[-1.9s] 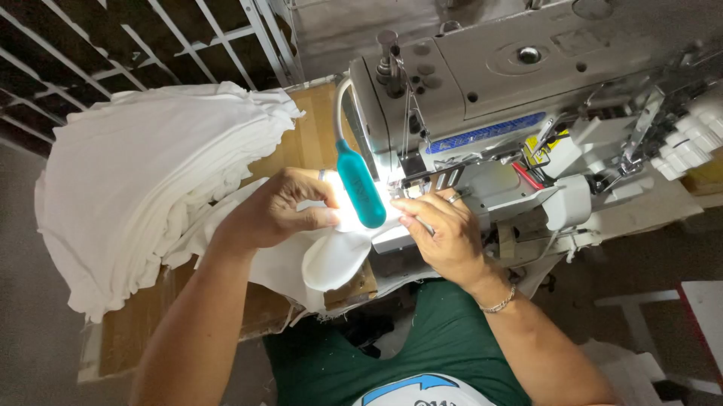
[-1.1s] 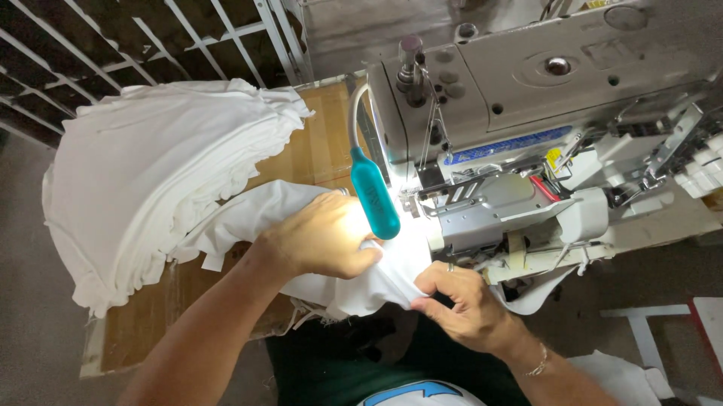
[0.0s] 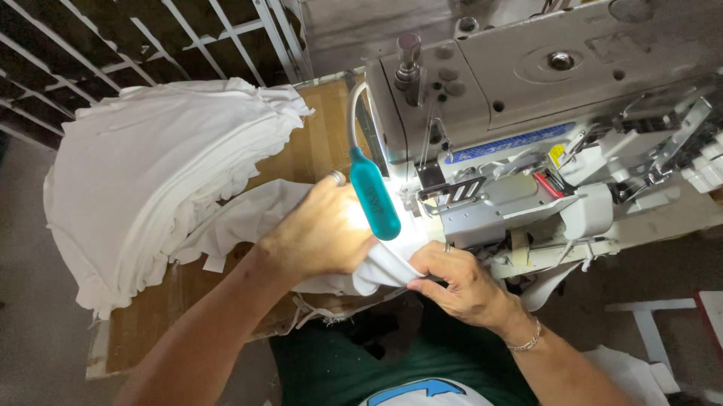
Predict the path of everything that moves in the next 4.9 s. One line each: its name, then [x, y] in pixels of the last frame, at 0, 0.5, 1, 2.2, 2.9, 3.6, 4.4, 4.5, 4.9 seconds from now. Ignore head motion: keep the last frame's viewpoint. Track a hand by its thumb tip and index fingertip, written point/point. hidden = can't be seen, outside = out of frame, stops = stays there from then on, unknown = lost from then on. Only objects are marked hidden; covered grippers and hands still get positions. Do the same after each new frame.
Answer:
white T-shirt: [296, 220] [289, 218] [291, 226] [289, 234] [279, 236] [284, 231] [280, 236] [274, 238] [292, 256]
left hand: [380, 234]/[369, 231] [382, 249]/[381, 232] [401, 284]/[390, 265] [378, 247]/[390, 238] [378, 242]/[379, 234] [379, 231]/[382, 224] [373, 212]/[371, 214] [351, 195]/[358, 193] [347, 301]/[364, 291]
right hand: [409, 281]/[417, 283] [409, 277]/[414, 279] [409, 279]/[408, 280] [410, 251]/[409, 243] [411, 243]/[412, 243] [411, 230]/[413, 233] [414, 242]/[415, 230] [418, 261]/[419, 249] [403, 272]/[386, 280]

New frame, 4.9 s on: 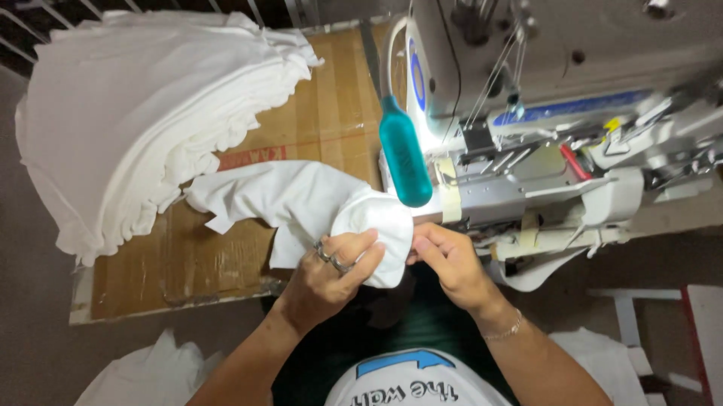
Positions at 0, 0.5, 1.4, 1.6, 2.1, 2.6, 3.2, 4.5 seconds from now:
white T-shirt: [307, 209] [314, 217] [298, 220] [298, 225] [288, 218] [285, 220] [286, 222] [280, 229]
left hand: [367, 259]/[385, 251] [295, 241]/[261, 229] [199, 227]/[188, 232] [244, 223]/[230, 198] [362, 291]/[394, 271] [385, 293]/[375, 286] [375, 275]/[368, 281] [361, 264]/[359, 262]
right hand: [422, 235]/[402, 243] [410, 235]/[407, 253] [403, 245]/[399, 258] [388, 256]/[385, 267] [392, 267]/[391, 277] [400, 261]/[395, 270] [392, 267]/[393, 277] [386, 272]/[386, 279]

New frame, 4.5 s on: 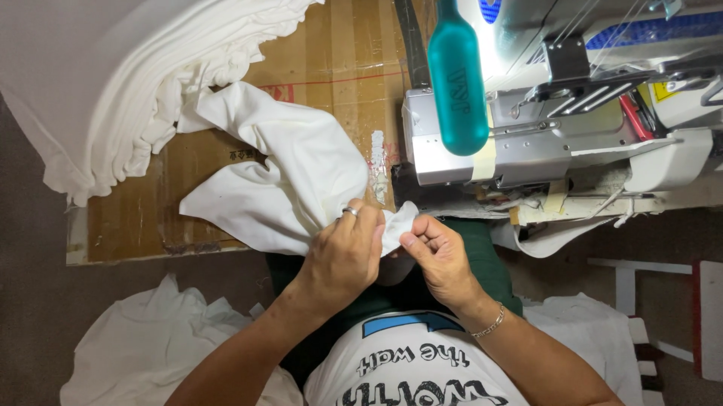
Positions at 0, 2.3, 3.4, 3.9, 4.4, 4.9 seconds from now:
white T-shirt: [294, 178] [110, 163] [110, 240] [245, 193] [249, 189] [242, 195]
left hand: [383, 221]/[381, 220] outside unknown
right hand: [406, 233]/[404, 241] [327, 346]/[318, 319] [363, 244]/[358, 232] [397, 168]/[380, 161] [407, 181]/[398, 153] [365, 233]/[367, 215]

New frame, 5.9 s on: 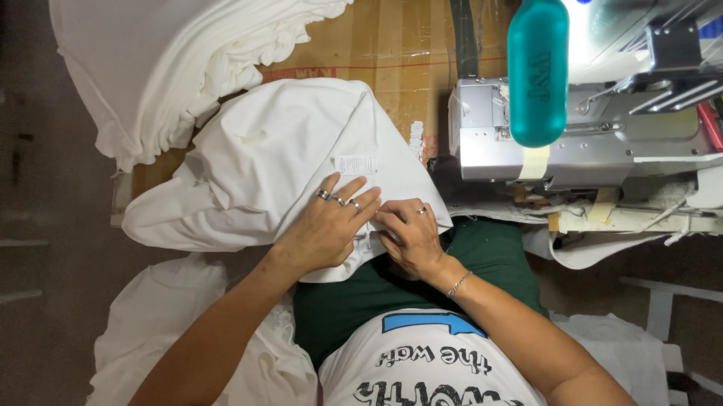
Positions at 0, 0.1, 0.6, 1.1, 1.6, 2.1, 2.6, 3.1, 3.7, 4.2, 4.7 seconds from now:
white T-shirt: [288, 171] [290, 169] [285, 169] [288, 168] [284, 164] [289, 162] [379, 187] [395, 185] [386, 184] [343, 173] [400, 182]
left hand: [350, 232]/[382, 200] [345, 230]/[376, 199] [347, 220]/[331, 218] [340, 210]/[326, 216] [331, 215]/[340, 211] [340, 190]/[343, 190] [492, 94]/[476, 106] [494, 70]/[483, 66] [497, 60]/[486, 57] [425, 234]/[438, 219] [346, 219]/[354, 213]
right hand: [378, 231]/[375, 218] [377, 231]/[374, 220] [376, 209]/[377, 204] [374, 209]/[374, 203] [384, 209]/[378, 209] [385, 205]/[384, 203] [547, 178]/[531, 178] [542, 174]/[545, 146] [533, 176]/[538, 147] [469, 231]/[472, 215] [487, 236]/[500, 211]

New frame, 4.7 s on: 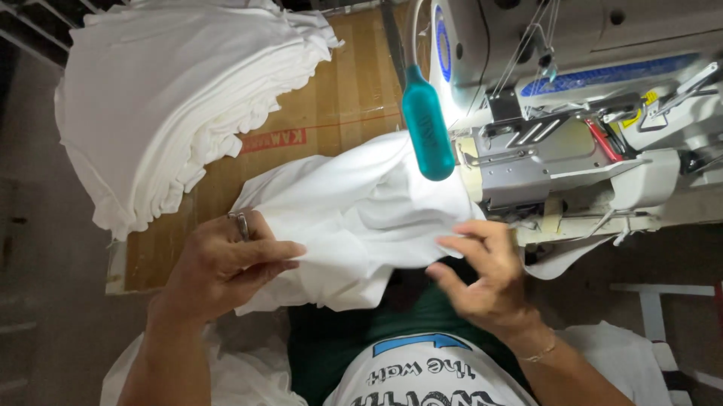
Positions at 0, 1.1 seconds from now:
white T-shirt: [345, 226] [327, 224]
left hand: [296, 262]/[302, 256] [389, 240]/[377, 233]
right hand: [432, 262]/[439, 240] [408, 259]/[417, 265]

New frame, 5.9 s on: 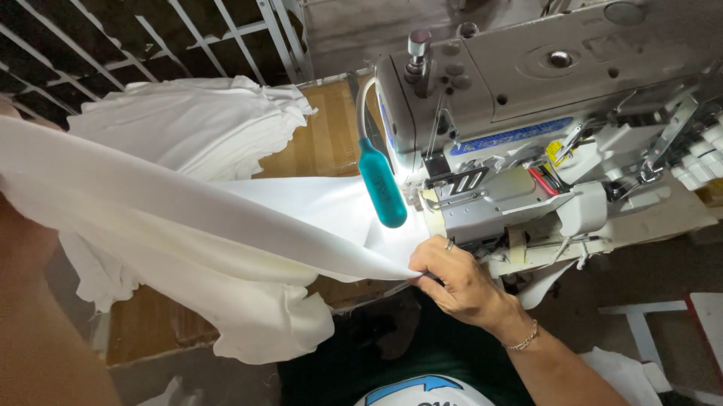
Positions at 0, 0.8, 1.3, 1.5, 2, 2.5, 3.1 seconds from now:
white T-shirt: [232, 242] [305, 247] [320, 257] [321, 257] [324, 265] [326, 266] [336, 261]
left hand: [0, 154]/[23, 138] [216, 199]/[223, 200] [304, 217]/[303, 220] [325, 223]/[321, 231] [340, 240]/[319, 244] [354, 246]/[342, 247] [364, 368]/[348, 381]
right hand: [411, 275]/[413, 276] [413, 273]/[410, 263] [413, 273]/[414, 260] [414, 272]/[414, 260] [413, 266]/[415, 270] [412, 266]/[415, 268] [416, 258]/[409, 256]

